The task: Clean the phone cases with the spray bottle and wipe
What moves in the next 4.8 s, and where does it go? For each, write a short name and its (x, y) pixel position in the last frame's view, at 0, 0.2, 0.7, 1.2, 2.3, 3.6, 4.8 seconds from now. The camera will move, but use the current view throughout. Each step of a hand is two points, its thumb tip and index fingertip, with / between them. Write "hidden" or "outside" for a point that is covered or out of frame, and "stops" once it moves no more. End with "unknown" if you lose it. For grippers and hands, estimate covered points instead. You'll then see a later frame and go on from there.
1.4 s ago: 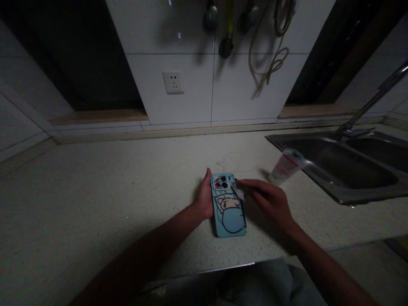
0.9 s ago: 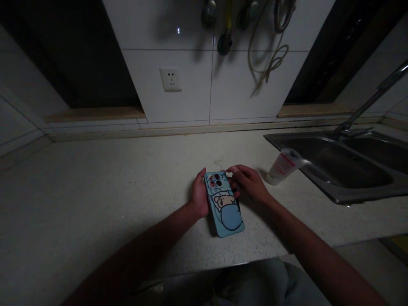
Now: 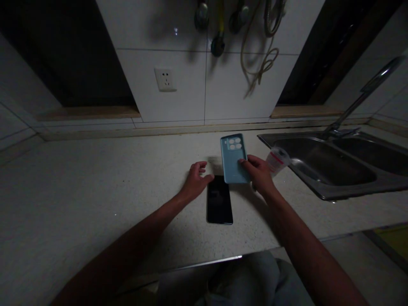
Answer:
blue cartoon phone case: (235, 159) (237, 167) (234, 177) stops
white smartphone: (219, 200) (219, 200) (213, 197) (200, 180) (207, 191) (211, 191) (201, 183)
small gray wipe: hidden hidden hidden (229, 181) (202, 168) (199, 164) (193, 186)
left hand: (214, 174)/(208, 166) (225, 196)/(216, 175) (220, 196)/(209, 167) (202, 170)/(205, 172) (200, 164)/(216, 168) (200, 165)/(216, 169) (197, 165)/(205, 167)
right hand: (237, 162)/(238, 167) (241, 165)/(240, 160) (240, 174)/(241, 169) (227, 170)/(228, 163) (209, 171)/(201, 165) (205, 167)/(201, 168) (202, 180)/(190, 173)

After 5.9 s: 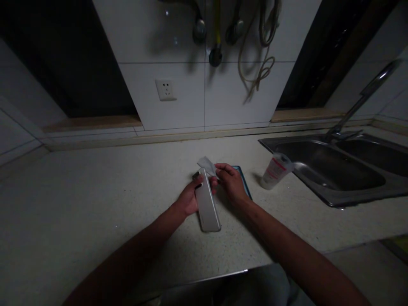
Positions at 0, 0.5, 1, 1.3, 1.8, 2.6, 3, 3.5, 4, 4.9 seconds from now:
small gray wipe: (207, 167) (212, 164) (196, 184) (196, 191) (208, 190) (196, 214) (211, 206) (200, 196) (215, 205) (212, 182)
left hand: (204, 175)/(208, 177) (195, 169)/(216, 174) (192, 170)/(211, 178) (195, 171)/(214, 178) (199, 171)/(220, 176) (195, 171)/(215, 174) (198, 171)/(218, 176) (199, 171)/(217, 176) (202, 173)/(217, 178) (199, 173)/(213, 174)
right hand: (216, 171)/(215, 168) (219, 171)/(214, 168) (205, 196)/(191, 197) (211, 209)/(194, 210) (223, 203)/(210, 199) (212, 235)/(201, 231) (230, 221)/(218, 218) (211, 219)/(201, 213) (231, 218)/(222, 218) (223, 197)/(216, 196)

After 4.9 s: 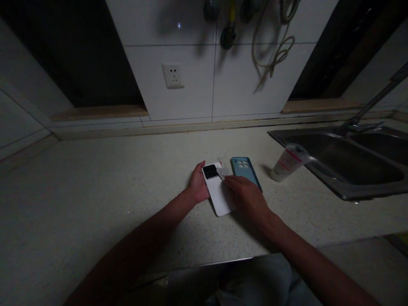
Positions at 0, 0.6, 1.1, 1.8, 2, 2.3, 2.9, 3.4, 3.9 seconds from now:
white smartphone: (219, 189) (219, 190) (219, 185) (219, 188) (220, 188) (220, 187) (226, 178) (214, 177) (214, 178)
small gray wipe: (221, 173) (210, 183) (221, 191) (236, 201) (237, 199) (228, 193) (238, 205) (220, 201) (213, 204)
right hand: (232, 187)/(225, 186) (220, 195)/(212, 193) (213, 201)/(211, 203) (240, 211)/(233, 210) (245, 202)/(234, 200) (227, 216)/(223, 200) (239, 191)/(237, 190) (227, 205)/(227, 197) (215, 204)/(217, 197)

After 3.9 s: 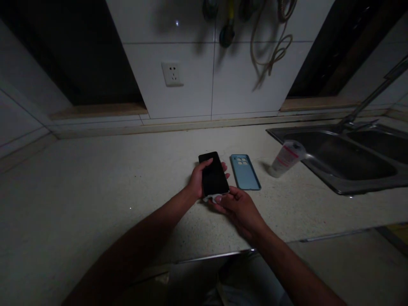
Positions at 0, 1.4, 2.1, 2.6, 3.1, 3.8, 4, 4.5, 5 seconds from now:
blue cartoon phone case: (245, 172) (244, 172) (231, 173) (229, 171) (221, 169) (223, 174) (224, 174) (223, 174) (219, 164)
white smartphone: (214, 174) (216, 174) (220, 171) (219, 170) (220, 169) (223, 173) (224, 173) (223, 173) (219, 162)
small gray wipe: (213, 199) (242, 207) stops
left hand: (212, 161)/(219, 162) (207, 161)/(221, 159) (212, 159)/(216, 159) (215, 160)/(216, 162) (219, 161)/(217, 153) (210, 154)/(215, 160) (210, 156)/(216, 162) (211, 155)/(214, 163) (203, 154)/(206, 157)
right hand: (216, 198)/(217, 192) (252, 171)/(254, 166) (231, 170)/(229, 168) (230, 171)/(228, 167) (230, 170)/(223, 159) (228, 174)/(223, 160) (230, 173)/(225, 159) (229, 171)/(225, 167) (230, 172)/(233, 162)

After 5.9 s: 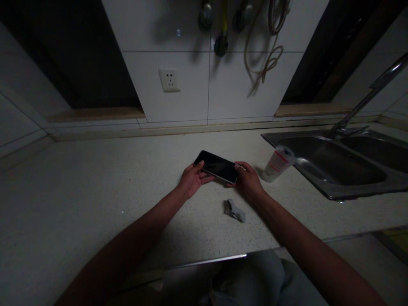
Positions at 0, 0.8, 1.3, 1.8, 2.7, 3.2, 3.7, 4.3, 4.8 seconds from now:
blue cartoon phone case: (217, 168) (217, 167) (208, 176) (206, 185) (205, 186) (205, 186) (210, 184) (204, 175) (206, 180)
white smartphone: (217, 167) (217, 165) (208, 176) (206, 184) (205, 185) (205, 185) (210, 183) (204, 174) (206, 180)
small gray wipe: (235, 211) (235, 211) (235, 211) (235, 211) (240, 173) (246, 174) stops
left hand: (204, 163)/(205, 162) (203, 162)/(203, 163) (198, 160)/(197, 161) (197, 165)/(197, 168) (188, 163)/(188, 166) (196, 167)/(192, 166) (200, 169)/(199, 170) (209, 167)/(203, 159) (206, 165)/(219, 169)
right hand: (233, 164)/(235, 164) (223, 176)/(231, 168) (218, 181)/(229, 192) (215, 188)/(222, 196) (241, 172)/(244, 181) (220, 186)/(218, 186) (220, 187)/(218, 176) (220, 191)/(217, 170) (229, 175)/(226, 169)

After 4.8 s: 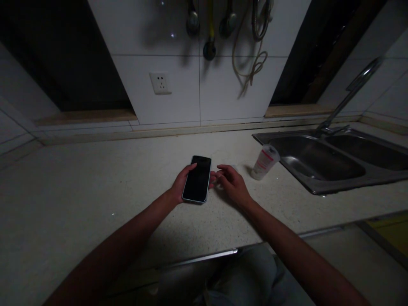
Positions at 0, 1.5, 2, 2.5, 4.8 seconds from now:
blue cartoon phone case: (197, 180) (196, 180) (197, 178) (197, 176) (205, 172)
white smartphone: (197, 179) (196, 179) (197, 178) (197, 175) (203, 172)
left hand: (196, 165)/(209, 168) (194, 164)/(208, 169) (186, 161)/(207, 164) (182, 160)/(201, 169) (210, 176)/(193, 159)
right hand: (218, 174)/(216, 168) (211, 182)/(211, 172) (211, 182)/(209, 173) (205, 186)/(205, 186) (209, 184)/(205, 187)

